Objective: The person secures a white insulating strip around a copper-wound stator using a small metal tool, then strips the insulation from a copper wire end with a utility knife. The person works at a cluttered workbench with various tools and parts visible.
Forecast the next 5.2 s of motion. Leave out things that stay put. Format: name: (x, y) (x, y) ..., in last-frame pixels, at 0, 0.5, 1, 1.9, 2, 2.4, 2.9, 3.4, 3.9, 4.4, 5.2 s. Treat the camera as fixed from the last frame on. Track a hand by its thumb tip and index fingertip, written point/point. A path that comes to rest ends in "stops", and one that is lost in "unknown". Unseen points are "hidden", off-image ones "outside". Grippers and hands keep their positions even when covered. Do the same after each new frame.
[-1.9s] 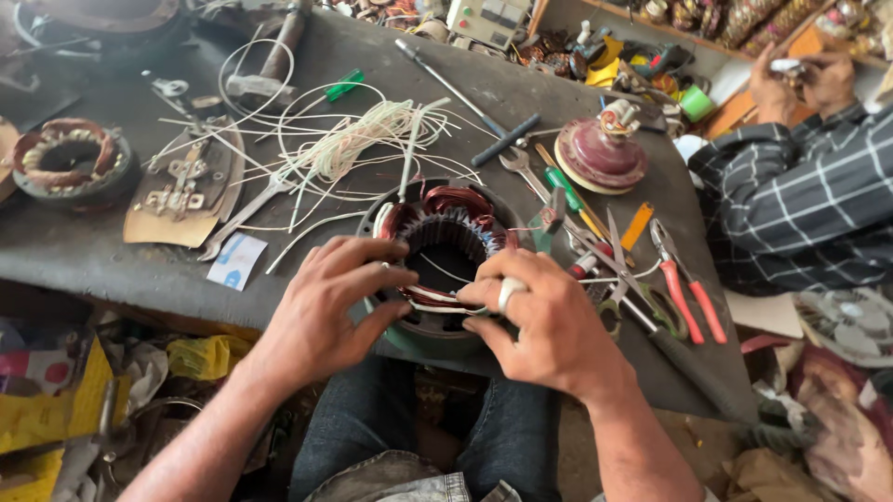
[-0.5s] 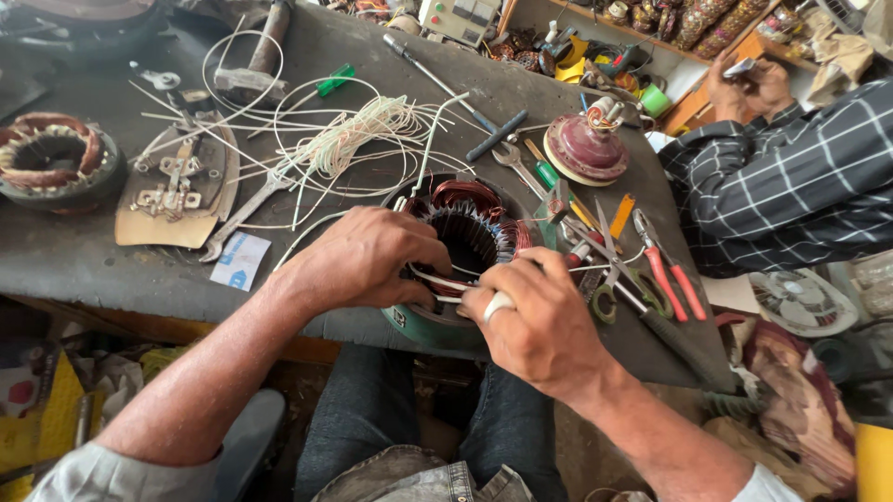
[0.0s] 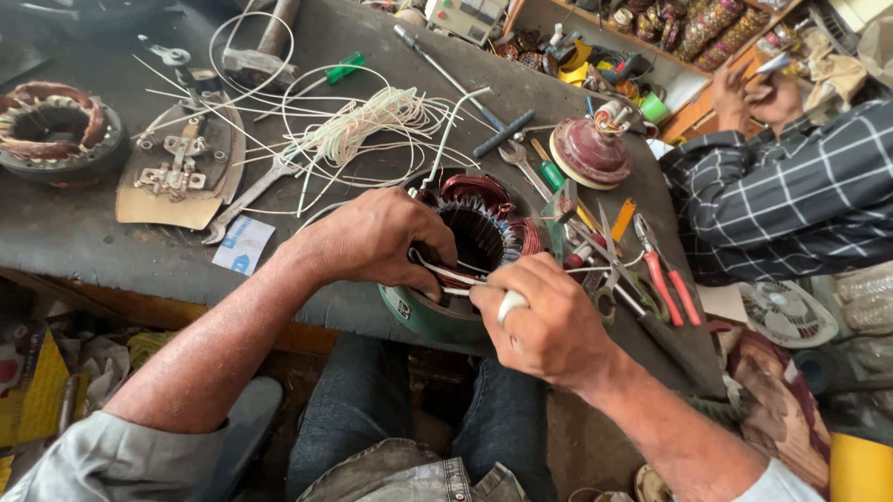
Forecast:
copper-wound stator in green housing: (466, 251) (488, 252) (479, 242) (590, 243) (614, 246) (640, 258) (656, 263) (621, 250) (604, 260) (601, 257) (599, 250)
left hand: (433, 292)/(449, 264) (451, 288)/(464, 266) (451, 281)/(463, 257) (591, 299)/(607, 287) (615, 304)/(633, 288) (640, 307)/(651, 294) (649, 320)/(667, 297) (587, 307)/(572, 285) (590, 328)/(557, 301) (586, 320)/(558, 298) (594, 301)/(590, 285)
right hand: (479, 302)/(480, 295) (489, 317)/(484, 296) (520, 302)/(513, 270) (617, 286)/(620, 275) (633, 290)/(635, 281) (653, 297)/(657, 288) (674, 307)/(676, 296) (650, 289)/(656, 283) (636, 298)/(640, 294) (638, 302)/(642, 287) (621, 287)/(626, 282)

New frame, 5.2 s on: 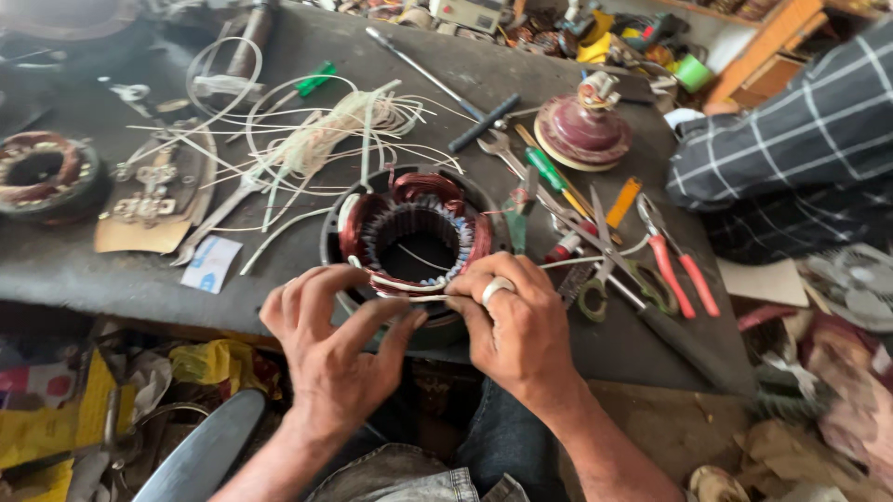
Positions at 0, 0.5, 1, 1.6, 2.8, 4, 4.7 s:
copper-wound stator in green housing: (416, 251) (439, 250) (433, 247) (420, 234) (340, 247) (342, 243) (423, 247)
left hand: (416, 315)/(400, 297) (426, 306)/(418, 304) (433, 313)/(417, 306) (411, 323)/(384, 287) (314, 302)/(325, 275) (308, 294)/(322, 260) (451, 299)/(447, 295)
right hand: (452, 296)/(453, 290) (476, 297)/(471, 284) (474, 292)/(469, 283) (441, 291)/(437, 273) (356, 319)/(359, 301) (408, 302)/(398, 272) (474, 304)/(474, 282)

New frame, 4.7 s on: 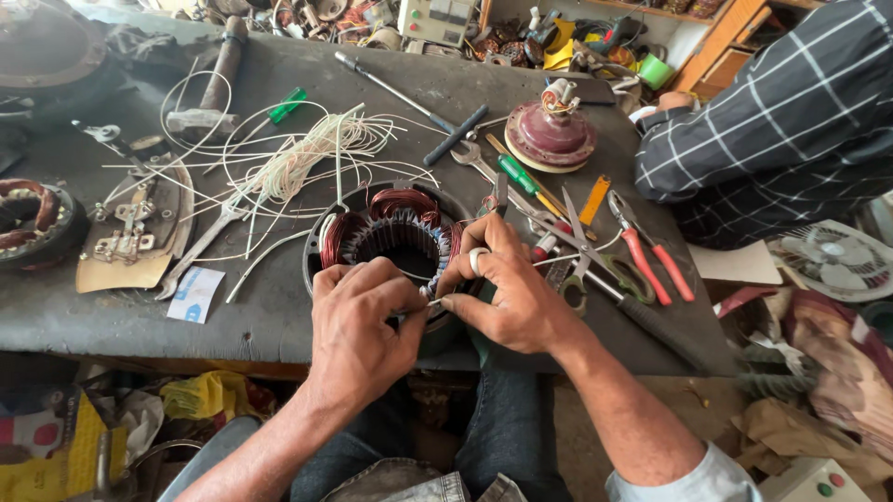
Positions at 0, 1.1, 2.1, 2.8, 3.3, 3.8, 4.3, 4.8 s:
copper-wound stator in green housing: (393, 262) (413, 275) (339, 268) (276, 272) (260, 272) (275, 284) (261, 278) (263, 288)
left hand: (424, 308)/(419, 305) (451, 314)/(437, 310) (315, 323)/(331, 291) (263, 327)/(272, 306) (253, 324)/(260, 304) (258, 337)/(262, 315) (252, 333)/(258, 309) (251, 342)/(257, 311)
right hand: (447, 312)/(445, 291) (462, 317)/(460, 297) (369, 320)/(357, 307) (297, 318)/(302, 316) (291, 323)/(291, 309) (302, 332)/(316, 327) (285, 330)/(283, 312) (300, 345)/(297, 336)

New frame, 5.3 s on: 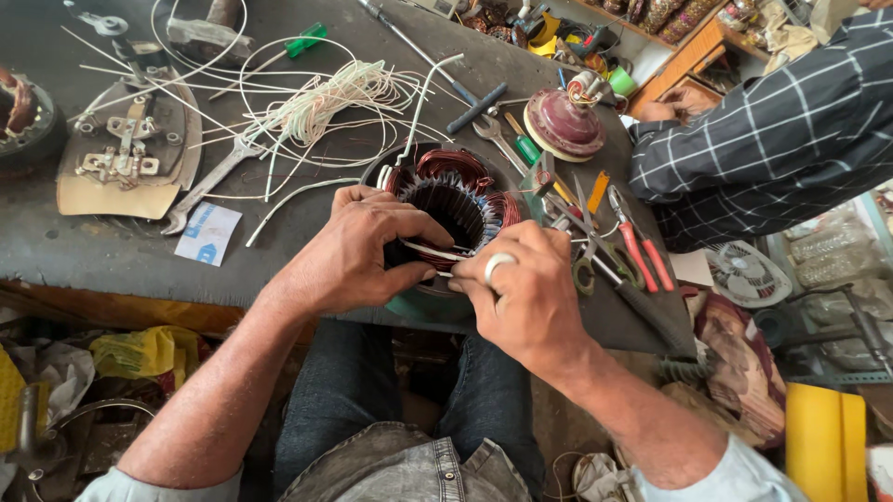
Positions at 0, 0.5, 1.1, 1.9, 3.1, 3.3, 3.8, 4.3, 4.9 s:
copper-wound stator in green housing: (446, 229) (444, 226) (457, 219) (454, 220) (422, 217) (423, 213) (430, 196) (491, 195) (541, 211)
left hand: (426, 278)/(445, 246) (432, 271)/(436, 247) (433, 268)/(441, 243) (432, 265)/(448, 242) (409, 262)/(424, 239) (414, 262)/(424, 238) (419, 250)/(425, 224) (514, 256)/(512, 223) (520, 262)/(547, 237)
right hand: (459, 283)/(463, 275) (476, 282)/(476, 278) (501, 282)/(506, 268) (478, 267)/(474, 258) (451, 261)/(416, 237) (454, 259)/(424, 233) (472, 248)/(455, 216) (545, 259)/(531, 228) (572, 256)/(571, 242)

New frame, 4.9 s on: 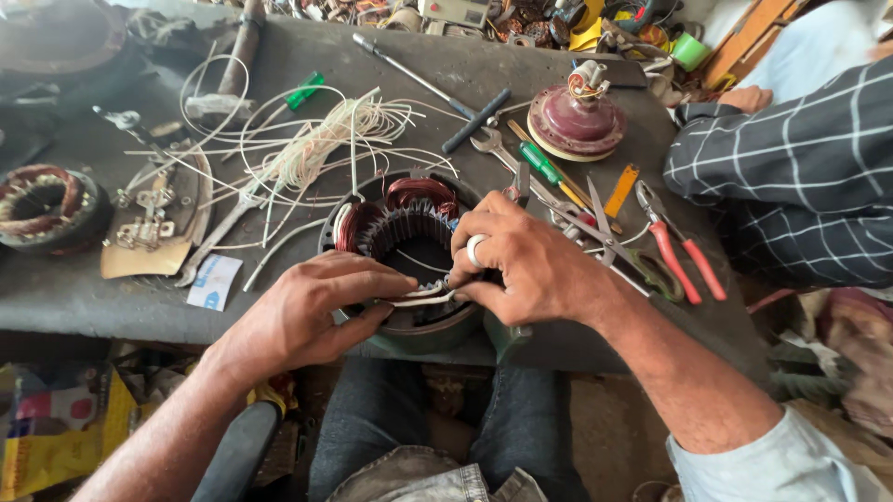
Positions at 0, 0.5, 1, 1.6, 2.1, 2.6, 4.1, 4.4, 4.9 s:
copper-wound stator in green housing: (410, 254) (402, 249) (391, 245) (385, 254) (389, 248) (395, 244) (409, 244) stops
left hand: (384, 318)/(411, 286) (370, 308)/(395, 273) (343, 301)/(369, 274) (323, 312)/(381, 291) (329, 299)/(388, 282) (347, 277)/(374, 267) (320, 298)/(283, 252) (350, 297)/(305, 267) (395, 249)/(341, 214)
right hand: (465, 301)/(458, 285) (432, 297)/(424, 274) (412, 291)/(412, 274) (425, 292)/(404, 263) (442, 274)/(423, 261) (405, 294)/(419, 265) (593, 285)/(583, 289) (574, 316)/(573, 320) (584, 299)/(580, 290)

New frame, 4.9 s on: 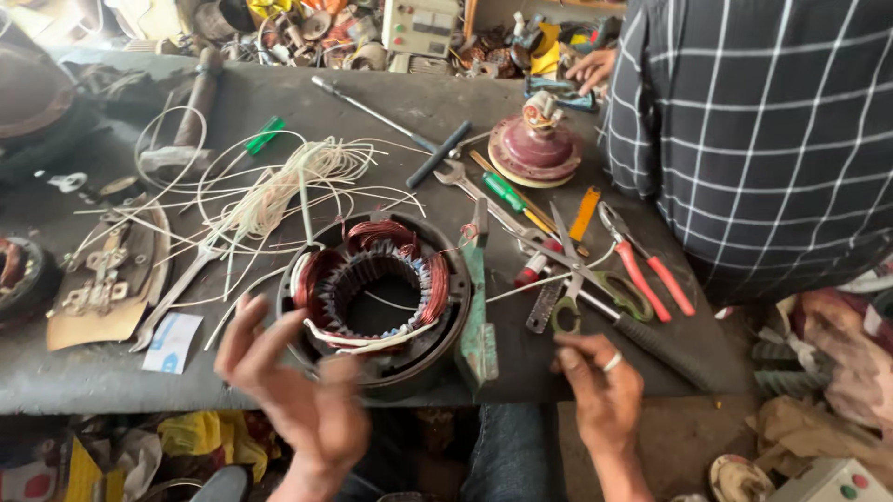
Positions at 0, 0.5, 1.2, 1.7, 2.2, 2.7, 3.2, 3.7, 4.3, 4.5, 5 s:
copper-wound stator in green housing: (377, 298) (378, 302) (393, 299) (378, 301) (378, 305) (358, 263) (408, 283) (410, 272) (385, 267) (392, 261) (409, 295)
loose white insulating sleeve: (555, 278) (538, 285) (544, 223) (559, 136) (558, 153) stops
left hand: (348, 339)/(286, 305) (275, 350)/(255, 296) (303, 338)/(254, 297) (360, 351)/(249, 308) (311, 352)/(251, 310) (256, 271)/(225, 216) (302, 212)/(321, 155) (271, 326)/(306, 330) (278, 244)/(264, 281) (269, 259)/(259, 300) (265, 281)/(245, 312)
right hand: (563, 350)/(557, 339) (518, 298)/(515, 275) (556, 215)/(533, 205) (540, 190)/(556, 157) (504, 166)/(453, 194) (475, 167)/(470, 204) (521, 337)/(517, 320) (495, 337)/(488, 333) (491, 207)/(493, 194) (408, 191)/(391, 180) (472, 283)/(462, 243)

